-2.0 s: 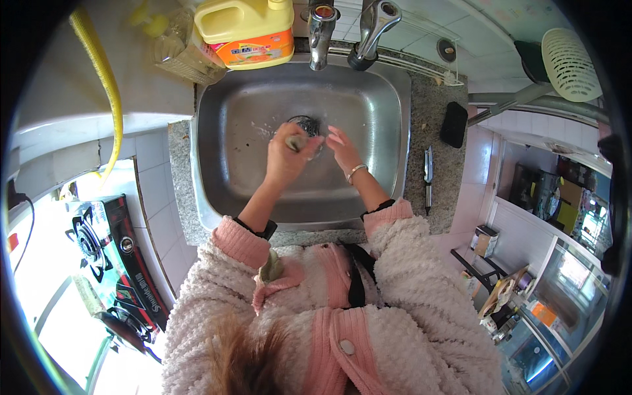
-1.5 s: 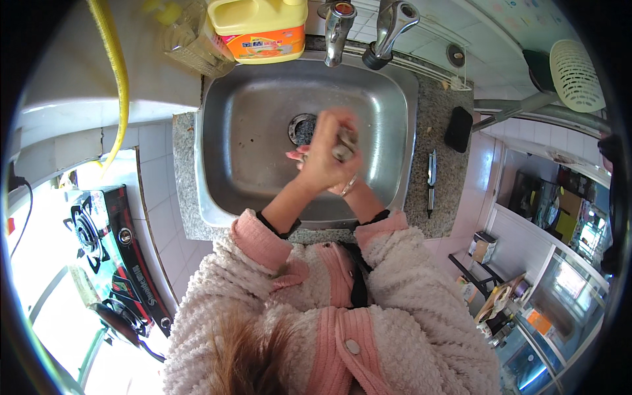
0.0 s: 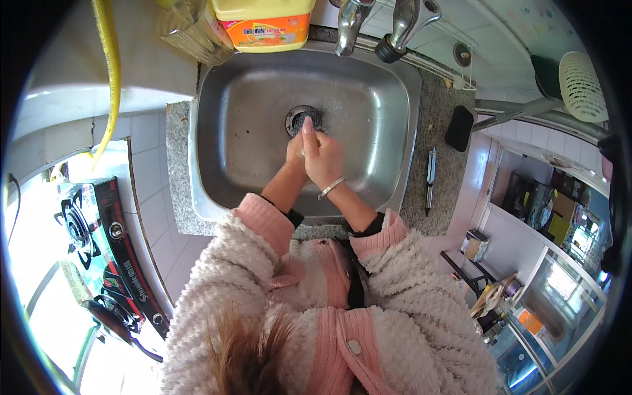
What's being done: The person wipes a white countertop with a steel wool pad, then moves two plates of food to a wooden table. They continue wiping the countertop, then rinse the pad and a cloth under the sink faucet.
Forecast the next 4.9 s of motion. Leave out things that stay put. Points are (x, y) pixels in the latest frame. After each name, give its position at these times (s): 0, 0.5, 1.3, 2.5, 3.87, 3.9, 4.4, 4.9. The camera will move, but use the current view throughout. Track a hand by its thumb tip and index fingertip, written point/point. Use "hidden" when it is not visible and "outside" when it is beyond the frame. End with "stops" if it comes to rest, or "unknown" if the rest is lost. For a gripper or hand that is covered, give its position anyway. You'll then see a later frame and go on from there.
beige dishcloth: hidden (321, 131) (337, 145) (326, 142) (334, 150) (324, 158) (333, 151) (328, 146)
left hand: (326, 131)/(329, 143) (320, 124)/(330, 134) (291, 121)/(295, 122) (307, 125)/(318, 129) (336, 122)/(328, 128) (338, 123)/(325, 124) (322, 123)/(329, 137) (326, 140)/(330, 154)
right hand: (308, 121)/(312, 137) (311, 121)/(311, 136) (346, 133)/(345, 126) (343, 112)/(349, 127) (336, 104)/(333, 123) (336, 104)/(333, 122) (345, 101)/(343, 122) (367, 125)/(358, 126)

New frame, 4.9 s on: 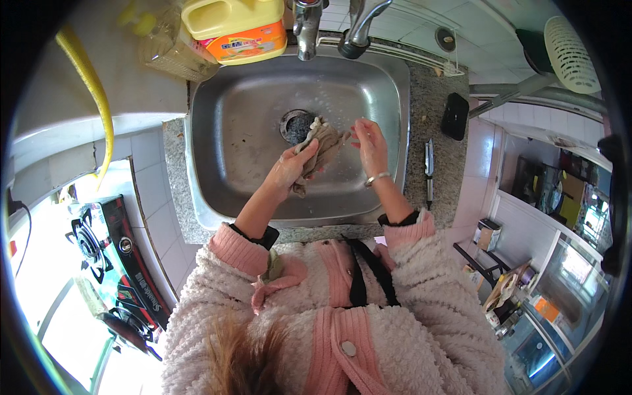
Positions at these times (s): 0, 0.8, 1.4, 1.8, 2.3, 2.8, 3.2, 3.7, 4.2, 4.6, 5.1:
beige dishcloth: (319, 148) (314, 140) (324, 146) (321, 114) (331, 88) (331, 67) (293, 65) (339, 89) (320, 93) (306, 96) hidden
left hand: (316, 143)/(322, 156) (305, 142)/(319, 145) (302, 132)/(318, 144) (322, 105)/(329, 105) (323, 74)/(327, 74) (323, 55)/(330, 59) (280, 45)/(291, 51) (336, 78)/(335, 75) (295, 65)/(322, 77) (297, 79)/(309, 88) (335, 93)/(330, 79)
right hand: (356, 123)/(349, 125) (314, 114)/(316, 127) (321, 110)/(331, 121) (335, 52)/(364, 12) (384, 69)/(377, 59) (349, 66)/(337, 65) (299, 56)/(295, 58) (347, 72)/(324, 78) (313, 84)/(319, 82) (311, 82)/(317, 89) (340, 78)/(321, 77)

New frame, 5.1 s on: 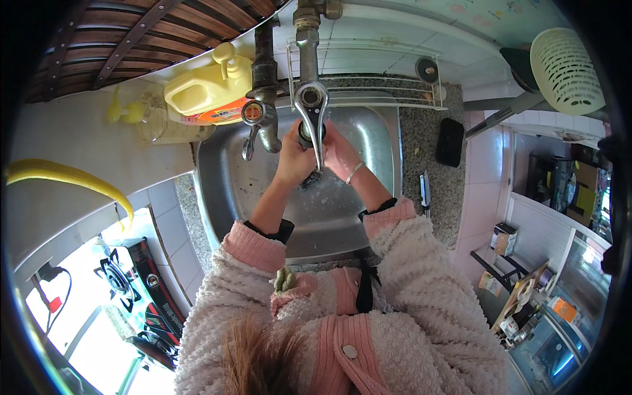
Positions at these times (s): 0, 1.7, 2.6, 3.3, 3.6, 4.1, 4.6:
beige dishcloth: hidden (312, 156) (311, 156) (318, 151) (325, 156) (312, 155) (299, 159)
left hand: (321, 147)/(315, 134) (283, 135)/(287, 132) (276, 158)/(273, 147) (283, 160)/(274, 130) (296, 166)/(295, 152) (291, 147)/(286, 147) (292, 138)/(303, 136)
right hand: (328, 124)/(313, 122) (339, 142)/(341, 147) (350, 147)/(352, 129) (351, 130)/(352, 115) (343, 154)/(339, 133) (339, 147)/(333, 141) (315, 142)/(317, 143)

